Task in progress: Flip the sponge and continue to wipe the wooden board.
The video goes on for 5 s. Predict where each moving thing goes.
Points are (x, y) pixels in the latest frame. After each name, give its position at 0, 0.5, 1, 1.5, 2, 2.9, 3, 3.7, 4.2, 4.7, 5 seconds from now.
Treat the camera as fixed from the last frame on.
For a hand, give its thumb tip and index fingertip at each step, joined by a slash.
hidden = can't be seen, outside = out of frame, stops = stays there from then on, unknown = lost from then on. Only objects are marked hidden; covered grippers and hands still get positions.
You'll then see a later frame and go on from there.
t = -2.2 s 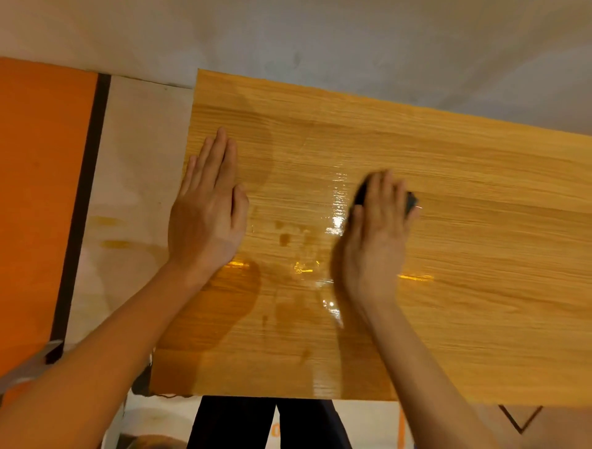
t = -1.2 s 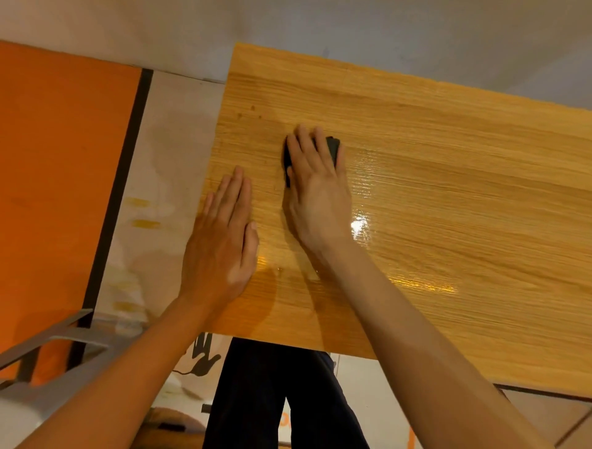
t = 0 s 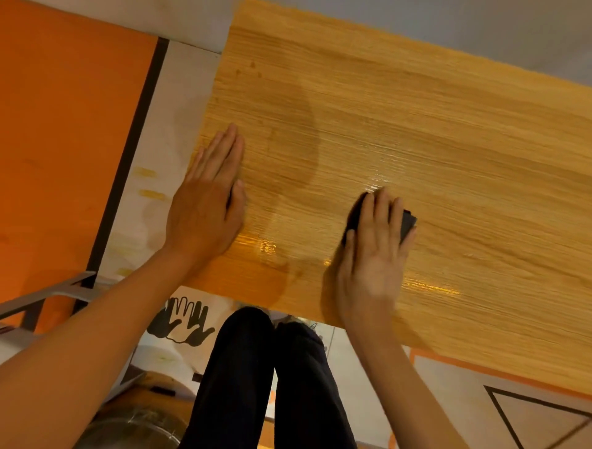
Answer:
black sponge: (379, 221) (342, 177) (263, 277) (264, 252) (257, 265) (263, 254) (270, 258) (240, 285) (223, 277) (165, 217) (171, 206)
left hand: (238, 176)/(236, 132) (233, 179)/(237, 142) (213, 219)/(217, 180) (213, 221)/(216, 180) (213, 222)/(217, 181) (153, 257)/(144, 231) (154, 271)/(155, 250) (126, 282)/(159, 259) (124, 288)/(153, 262) (164, 277)/(158, 255) (168, 269)/(160, 249)
right hand: (359, 231)/(377, 196) (323, 182)/(332, 146) (245, 293)/(248, 251) (249, 262)/(252, 225) (245, 274)/(249, 238) (251, 276)/(238, 241) (262, 280)/(247, 245) (246, 313)/(218, 286) (240, 298)/(194, 277) (155, 229)/(159, 227) (161, 217)/(154, 199)

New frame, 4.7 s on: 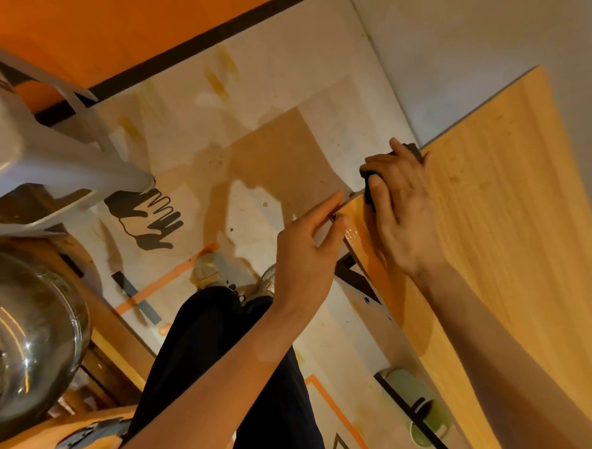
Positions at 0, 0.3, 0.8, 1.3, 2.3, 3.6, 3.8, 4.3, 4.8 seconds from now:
black sponge: (390, 173) (396, 168) (398, 161) (435, 147) (449, 139) (505, 107) (498, 188) (488, 132) (537, 76)
left hand: (343, 216)/(340, 191) (348, 213)/(347, 188) (355, 210)/(345, 180) (394, 214)/(370, 169) (397, 213)/(378, 162) (441, 180)/(423, 134) (442, 181)/(424, 133) (448, 180)/(427, 134) (469, 179)/(452, 129)
right hand: (377, 175)/(360, 170) (384, 169)/(378, 145) (388, 173)/(378, 142) (432, 161)/(412, 141) (440, 154)/(435, 118) (493, 121)/(494, 89) (485, 207)/(486, 171) (481, 152)/(472, 120) (531, 82)/(523, 55)

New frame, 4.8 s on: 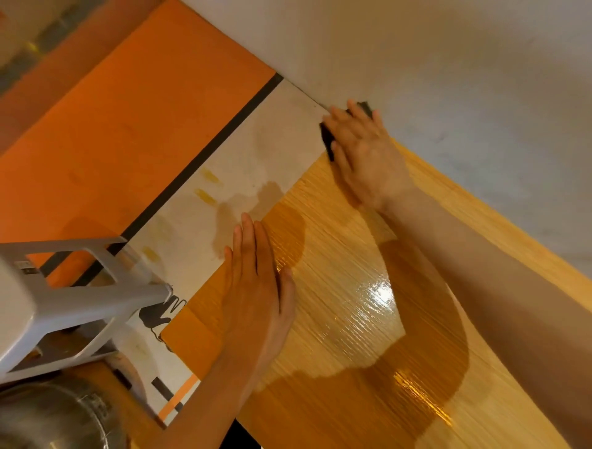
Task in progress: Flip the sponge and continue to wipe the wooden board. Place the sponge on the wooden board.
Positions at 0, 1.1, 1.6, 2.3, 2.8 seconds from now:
black sponge: (348, 131) (352, 218) (216, 330) outside outside
left hand: (285, 264)/(255, 221) (176, 328)/(176, 282) (159, 355)/(164, 303) (197, 408)/(218, 351) (278, 434)/(288, 380)
right hand: (335, 142)/(329, 118) (333, 223)/(333, 196) (185, 346)/(203, 303) outside/(266, 427) outside/(334, 429)

